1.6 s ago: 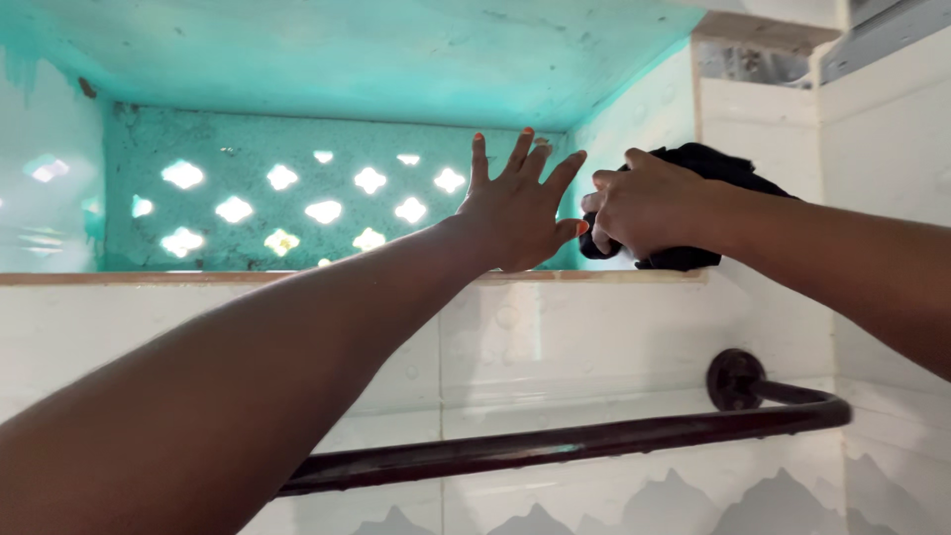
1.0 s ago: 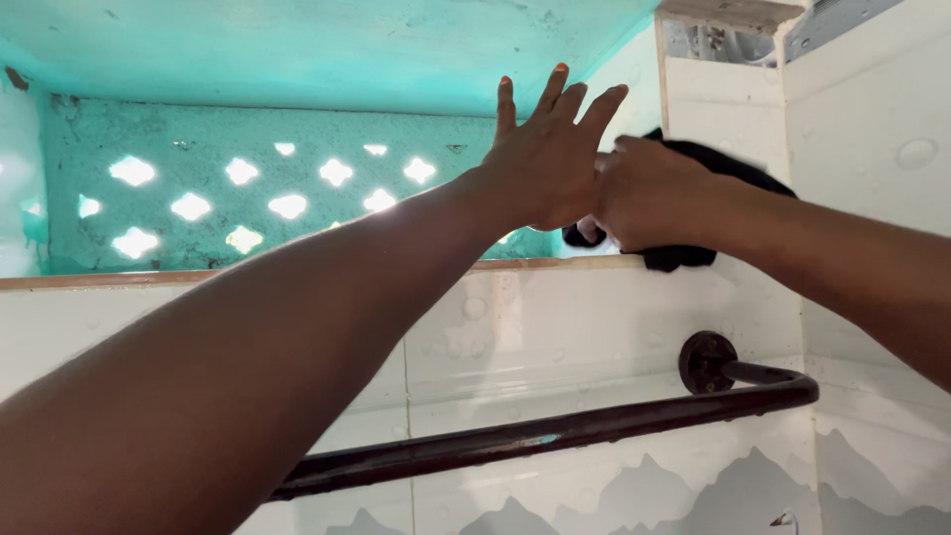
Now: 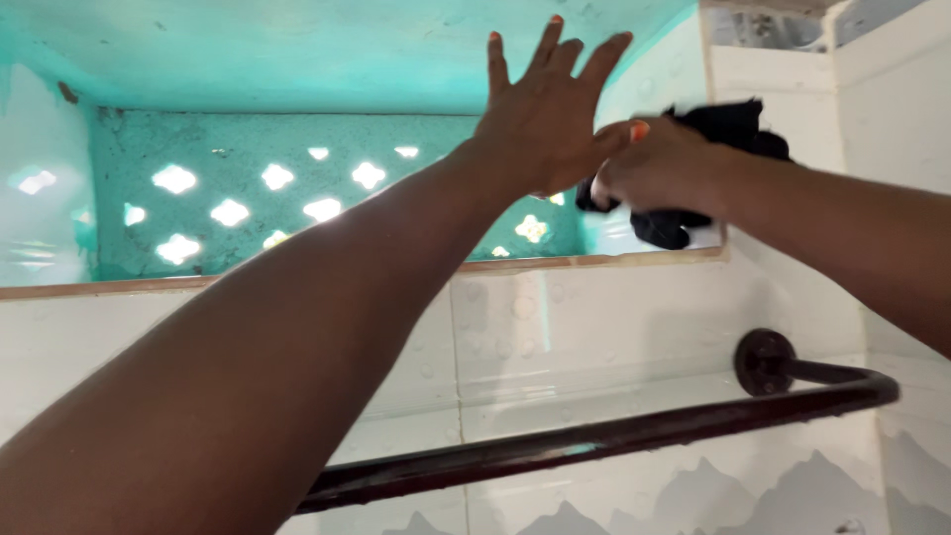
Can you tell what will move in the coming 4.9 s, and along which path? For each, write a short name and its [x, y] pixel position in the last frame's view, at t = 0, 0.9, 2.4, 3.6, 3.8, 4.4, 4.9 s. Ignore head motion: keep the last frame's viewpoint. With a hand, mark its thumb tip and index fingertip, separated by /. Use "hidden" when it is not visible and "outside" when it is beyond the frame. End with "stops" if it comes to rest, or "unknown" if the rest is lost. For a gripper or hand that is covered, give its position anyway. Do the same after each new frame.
black cloth: [695, 166] [680, 174] [663, 128] [564, 169] [582, 211] [592, 235] [531, 250]
left hand: [639, 128]/[621, 30] [628, 203]/[615, 113] [610, 182]/[604, 102] [511, 119]/[481, 100] [456, 190]/[432, 118] [445, 220]/[419, 165] [290, 208]/[284, 183]
right hand: [627, 197]/[600, 200] [596, 264]/[600, 249] [574, 174]/[573, 161] [539, 111]/[539, 94] [520, 141]/[533, 120] [568, 224]/[609, 246] [469, 249]/[509, 246]

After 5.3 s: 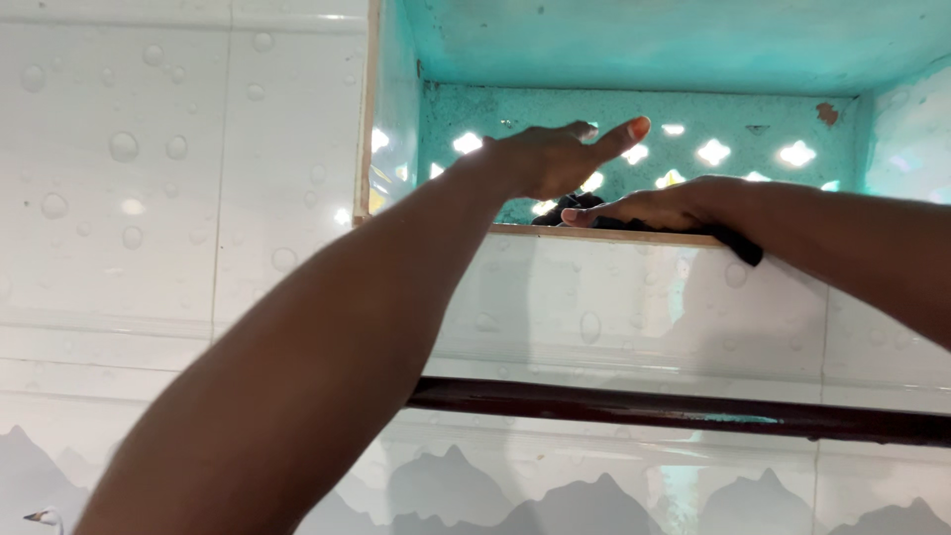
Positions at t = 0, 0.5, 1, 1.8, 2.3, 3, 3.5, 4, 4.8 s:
black cloth: [646, 226] [757, 263] outside outside [812, 230] [550, 221] [461, 213] [468, 212] [406, 137]
left hand: [643, 134]/[608, 133] [687, 181]/[656, 147] outside/[865, 188] [863, 210]/[793, 161] [752, 177]/[697, 143] [537, 128]/[499, 104] [513, 140]/[494, 64] [509, 119]/[497, 52] [372, 17]/outside
right hand: [568, 214]/[594, 222] [652, 220]/[657, 210] [852, 212]/[848, 206] [871, 240]/[857, 234] [772, 235]/[790, 236] [481, 216]/[512, 220] [408, 204]/[436, 194] [416, 205]/[431, 205] [364, 42]/outside

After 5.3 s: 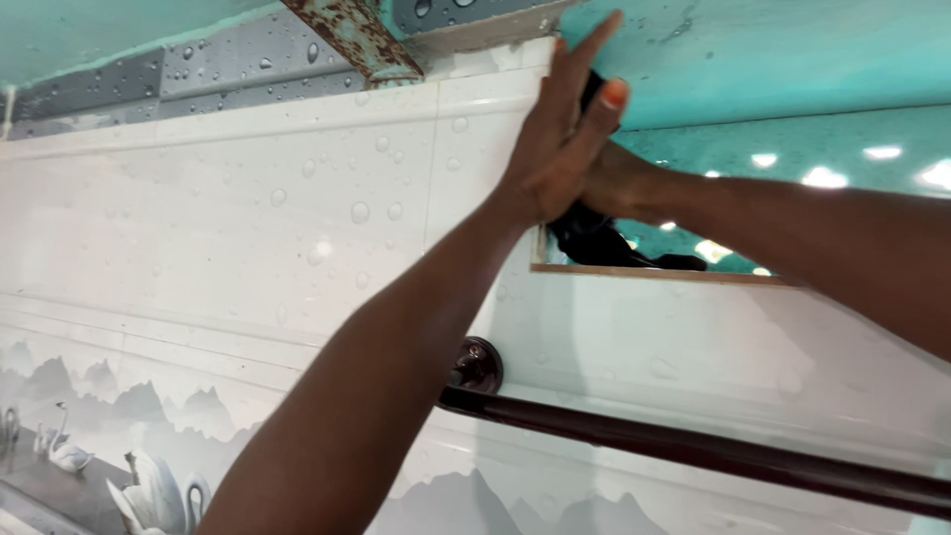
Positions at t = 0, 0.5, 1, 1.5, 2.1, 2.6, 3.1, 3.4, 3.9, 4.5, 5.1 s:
black cloth: [587, 226] [597, 249] [622, 256] [648, 272] [683, 274] [668, 258] [947, 260] outside [755, 257] [717, 256] [769, 262]
left hand: [610, 110]/[607, 21] [668, 155]/[655, 67] [675, 163]/[656, 72] [649, 153]/[637, 74] [669, 111]/[656, 79] [692, 190]/[668, 158] outside/[871, 181] outside/[867, 148] [849, 119]/[812, 101] [837, 99]/[809, 130] [797, 190]/[720, 166]
right hand: [547, 181]/[548, 130] [590, 229]/[589, 212] [597, 258]/[591, 253] [624, 246]/[593, 242] [592, 247]/[602, 227] [619, 249]/[638, 258] [907, 262]/[933, 281] [948, 277]/outside [690, 258]/[708, 275] [688, 234]/[701, 249] [724, 244]/[734, 257]

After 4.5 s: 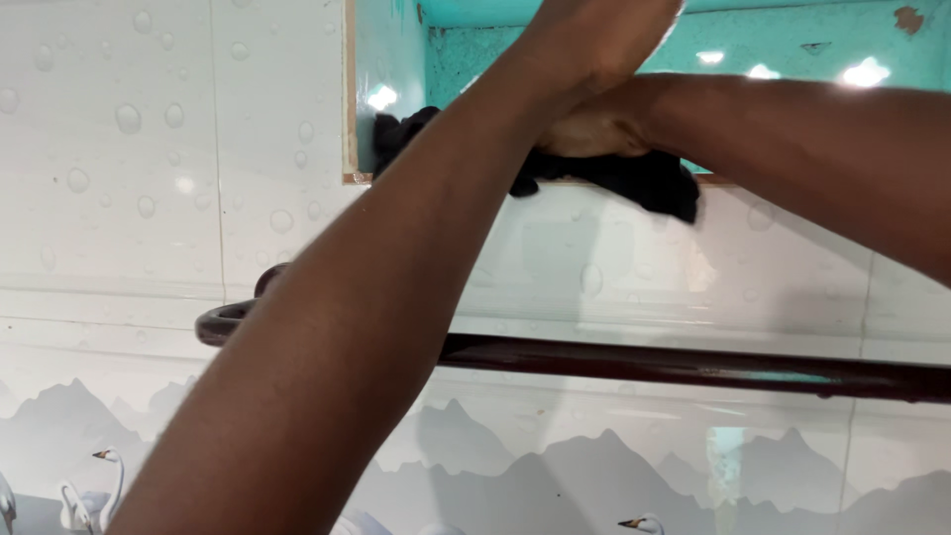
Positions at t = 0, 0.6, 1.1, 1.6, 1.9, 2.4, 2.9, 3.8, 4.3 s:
black cloth: [572, 166] [620, 171] [858, 160] outside outside [859, 191] [688, 399] outside outside
left hand: outside/[659, 30] [629, 89]/[572, 66] outside/[859, 52] outside/[865, 82] [879, 141]/[786, 91] [687, 119]/[645, 131] [429, 95]/[458, 144] outside/[868, 252] outside/[859, 303]
right hand: [543, 142]/[560, 160] [579, 153]/[593, 168] [811, 144]/[821, 159] outside outside [823, 135]/[794, 122] [466, 409]/[451, 304] [797, 377]/[862, 349] outside

